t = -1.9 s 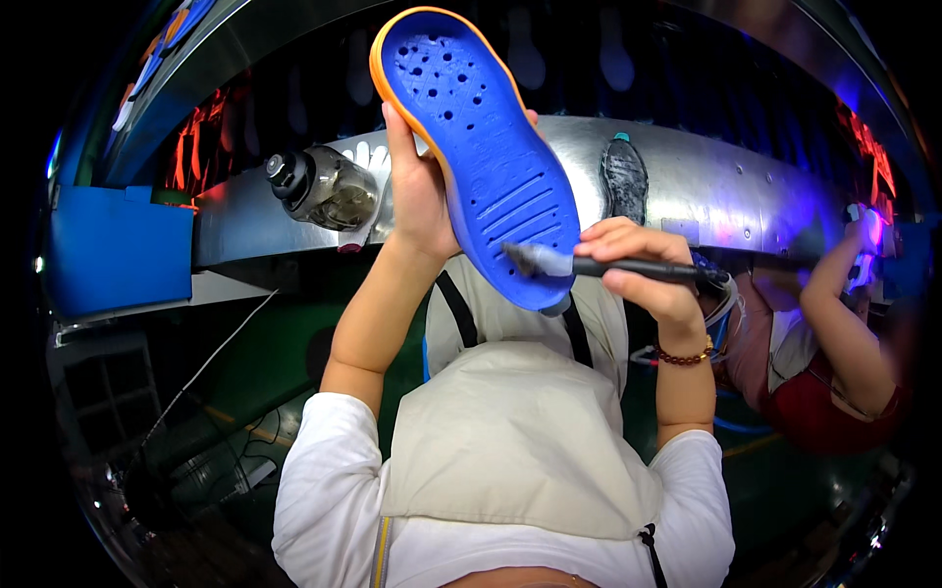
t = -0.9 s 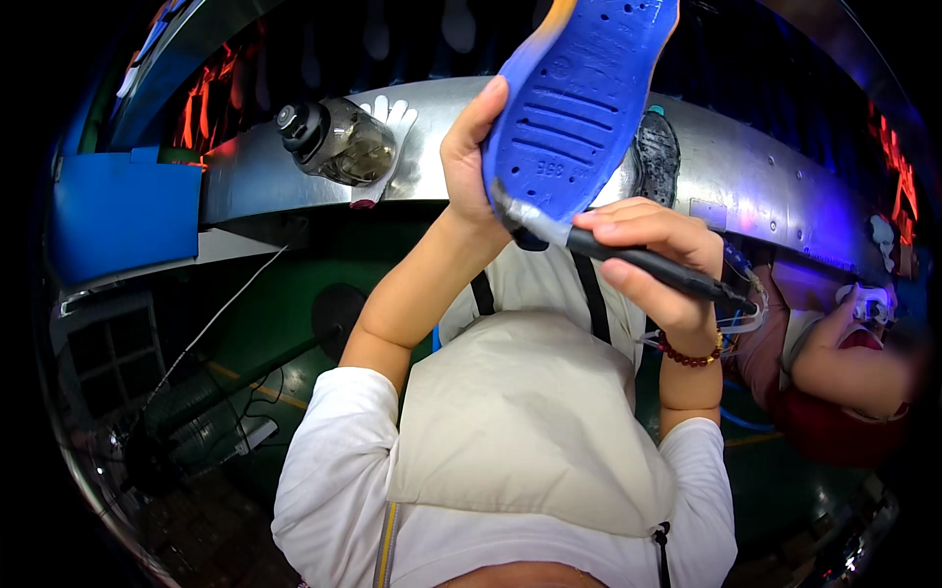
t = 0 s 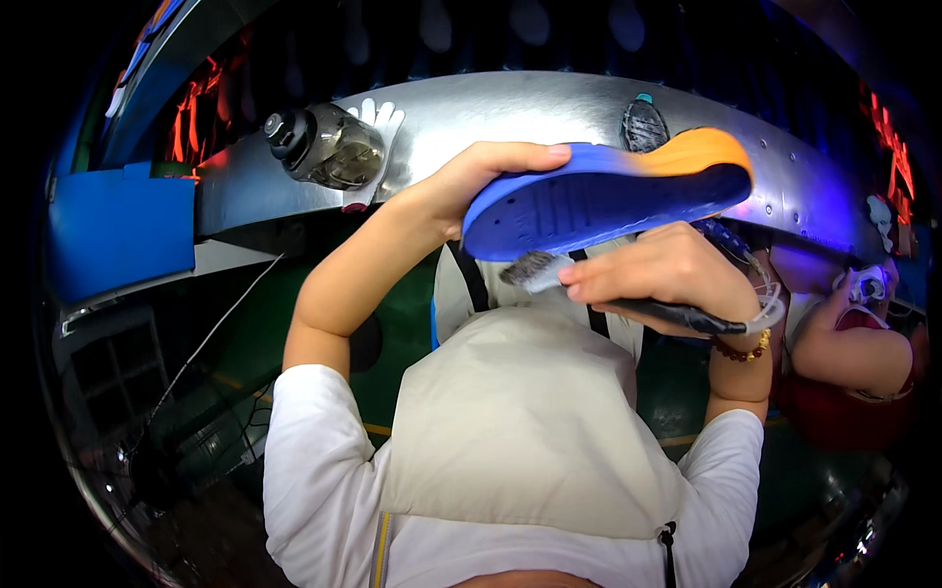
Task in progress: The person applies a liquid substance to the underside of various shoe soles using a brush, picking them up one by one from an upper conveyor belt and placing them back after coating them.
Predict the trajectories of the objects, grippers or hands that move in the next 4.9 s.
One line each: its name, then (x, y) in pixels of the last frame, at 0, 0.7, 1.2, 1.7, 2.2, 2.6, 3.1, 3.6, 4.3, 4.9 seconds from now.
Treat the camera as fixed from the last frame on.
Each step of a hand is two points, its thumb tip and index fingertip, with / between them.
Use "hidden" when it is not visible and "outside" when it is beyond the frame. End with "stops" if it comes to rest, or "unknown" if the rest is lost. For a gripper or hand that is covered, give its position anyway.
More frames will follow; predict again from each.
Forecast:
black-handled glue brush: (611, 297) (665, 266) (616, 223) (623, 206) (656, 199) (650, 194) (626, 191) (612, 188) (599, 180) (623, 199)
blue and orange shoe sole: (606, 196) (560, 205) (580, 179) (545, 149) outside hidden hidden hidden hidden hidden
left hand: (558, 135)/(585, 169) (523, 158)/(539, 183) (527, 129)/(571, 151) (494, 121)/(540, 134) unknown
right hand: (611, 307)/(593, 293) (652, 267)/(635, 251) (617, 233)/(597, 205) (634, 204)/(622, 185) (669, 193)/(655, 184) (659, 187)/(646, 178) (630, 185)/(617, 178) (616, 183)/(603, 176) (604, 174)/(591, 169) (633, 193)/(618, 186)

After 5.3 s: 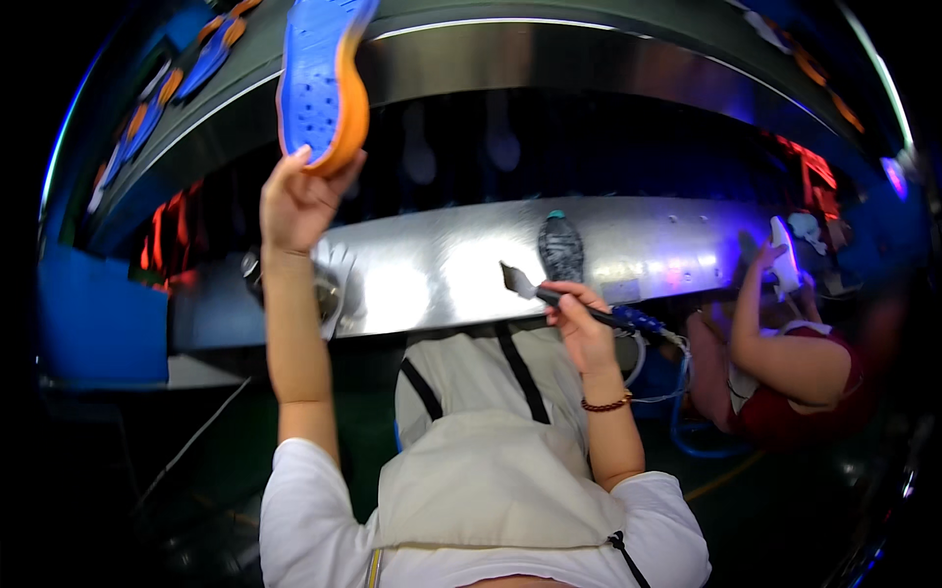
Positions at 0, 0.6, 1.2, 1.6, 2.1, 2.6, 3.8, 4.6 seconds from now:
black-handled glue brush: (556, 298) (536, 274) (502, 358) (520, 307) (527, 360) (524, 320) (537, 353) (521, 359)
blue and orange shoe sole: (324, 71) (476, 312) (445, 301) (485, 322) (467, 310) (461, 296) (417, 268) (476, 256)
left hand: (296, 159)/(324, 126) (416, 283)/(503, 285) (395, 281)/(469, 279) (414, 286)/(499, 281) (397, 282)/(489, 280) (381, 276)/(476, 261) (347, 259)/(440, 229) (423, 281)/(478, 264)
right hand: (564, 299)/(553, 286) (544, 277)/(534, 259) (490, 359)/(482, 345) (509, 314)/(500, 295) (526, 359)/(510, 339) (513, 335)/(501, 315) (529, 369)/(515, 348) (516, 371)/(504, 348)

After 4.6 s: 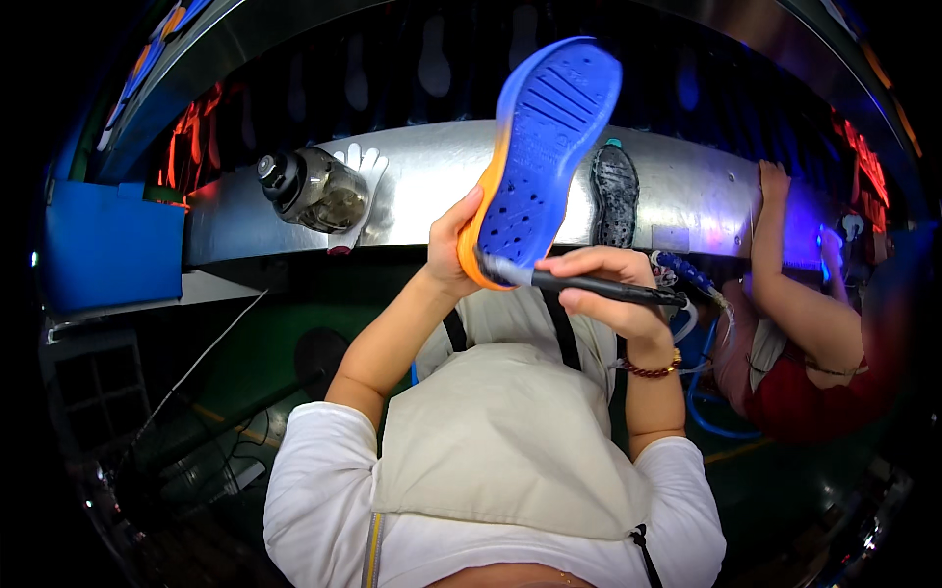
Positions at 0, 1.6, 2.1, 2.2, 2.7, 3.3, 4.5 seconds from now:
black-handled glue brush: (574, 285) (616, 249) (572, 234) (573, 223) (578, 251) (583, 328) (557, 287)
blue and orange shoe sole: (539, 162) (523, 218) (508, 238) (508, 225) (495, 218) (465, 193) (527, 139)
left hand: (473, 183)/(536, 174) (432, 176)/(476, 204) (439, 159)/(536, 168) (442, 156)/(537, 165) (417, 154)/(521, 150) (370, 136)/(493, 122) (450, 146)/(521, 129)
right hand: (566, 298)/(556, 271) (611, 269)/(603, 247) (560, 238)/(553, 215) (560, 227)/(554, 207) (557, 280)/(549, 258) (573, 341)/(560, 319) (560, 292)/(549, 267)

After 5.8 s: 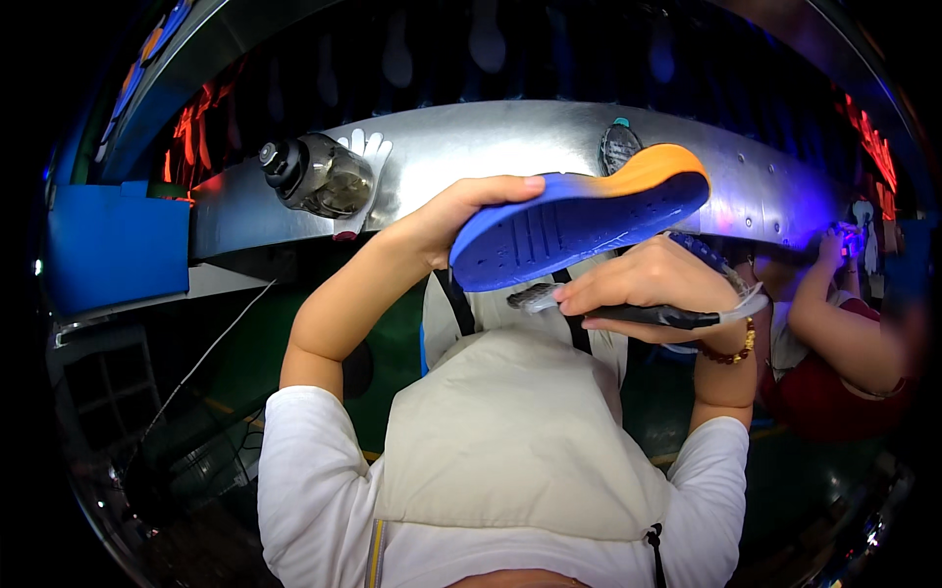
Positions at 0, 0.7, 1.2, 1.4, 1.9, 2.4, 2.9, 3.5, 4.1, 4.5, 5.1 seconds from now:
black-handled glue brush: (615, 309) (638, 279) (591, 246) (667, 162) (670, 175) (665, 201) (640, 201) (623, 200) (631, 212) (629, 213) (623, 212)
blue and orange shoe sole: (580, 218) (542, 228) (552, 201) (538, 189) (499, 158) (477, 136) hidden outside stops
left hand: (543, 179)/(570, 202) (509, 185)/(533, 210) (493, 160)/(540, 178) (480, 159)/(534, 173) (434, 155)/(496, 150) (383, 141)/(463, 126) outside outside outside outside unknown
right hand: (595, 320)/(578, 303) (622, 289)/(606, 272) (599, 260)/(582, 231) (656, 165)/(645, 149) (687, 183)/(669, 165) (680, 201)/(673, 189) (654, 201)/(649, 190) (636, 199)/(633, 191) (642, 211)/(640, 201) stops

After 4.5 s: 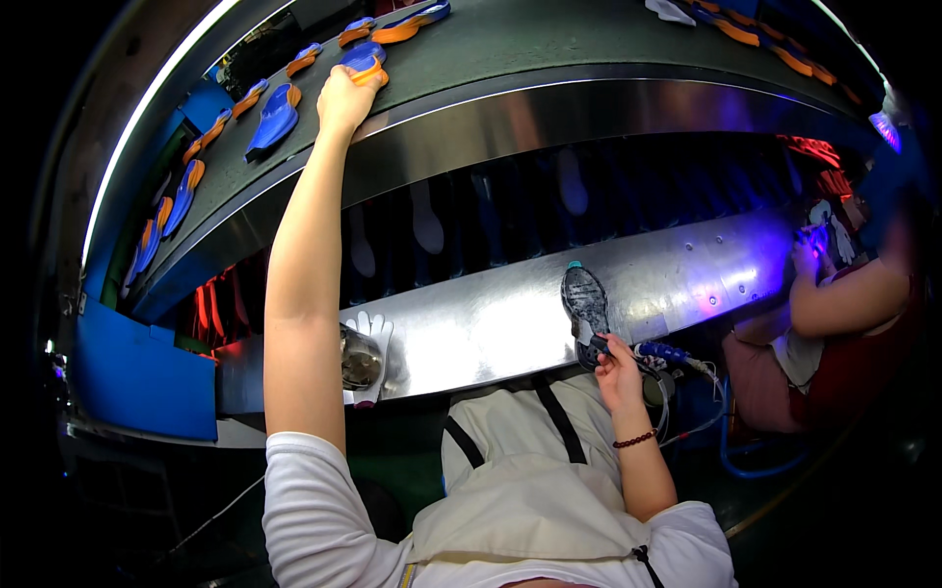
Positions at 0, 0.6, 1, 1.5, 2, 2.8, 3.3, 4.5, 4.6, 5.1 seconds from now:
black-handled glue brush: (602, 345) (597, 346) (606, 351) (600, 349) (593, 348) (592, 351) (610, 327) (521, 354) (533, 395) (530, 386)
blue and orange shoe sole: (362, 63) (332, 50) (375, 48) (352, 38) (348, 60) (334, 103) (315, 169) (499, 352) (473, 347) (497, 363)
left hand: (379, 76)/(346, 74) (348, 52)/(323, 69) (328, 45)/(347, 55) (306, 53)/(338, 49) (303, 71)/(334, 67) (233, 146)/(282, 136) (258, 205)/(270, 192) (450, 339)/(511, 327) (427, 335)/(495, 325) (438, 343)/(509, 327)

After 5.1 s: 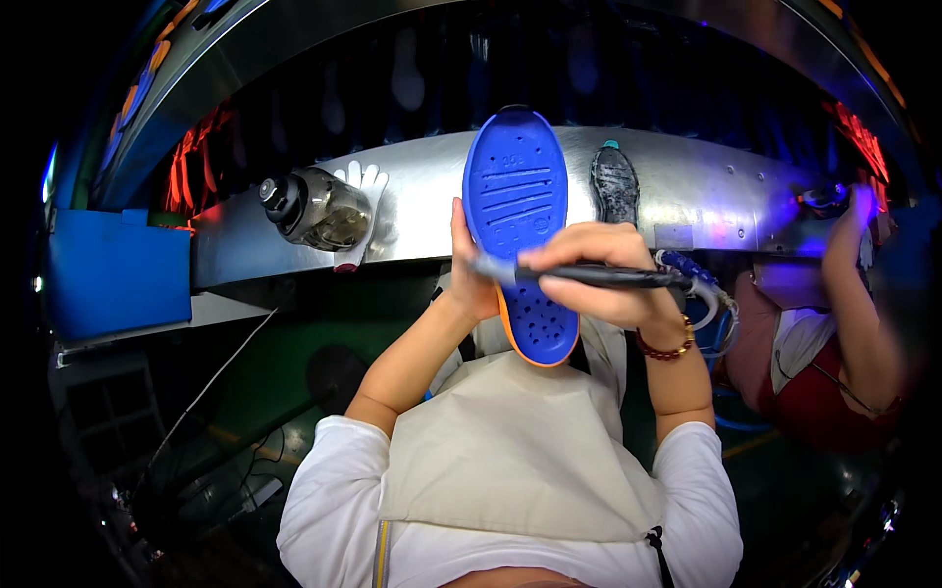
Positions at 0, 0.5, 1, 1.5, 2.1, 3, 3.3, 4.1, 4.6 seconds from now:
black-handled glue brush: (567, 275) (584, 240) (588, 304) (587, 264) (583, 305) (616, 268) (618, 297) (588, 256) (574, 317)
blue and orange shoe sole: (520, 235) (503, 214) (455, 184) (465, 159) (576, 218) (534, 237) (483, 203) (498, 227) (470, 203)
left hand: (447, 200)/(540, 194) (418, 192)/(531, 181) (372, 183)/(487, 150) (376, 150)/(492, 122) (504, 209)/(551, 205) (442, 202)/(493, 221) (407, 167)/(477, 168) (410, 174)/(513, 158) (368, 165)/(481, 128)
right hand: (553, 271)/(539, 246) (569, 269)/(556, 245) (571, 317)/(558, 293) (590, 274)/(576, 250) (577, 318)/(561, 294) (610, 293)/(600, 272) (609, 307)/(597, 275) (568, 282)/(558, 253) (565, 322)/(552, 300)

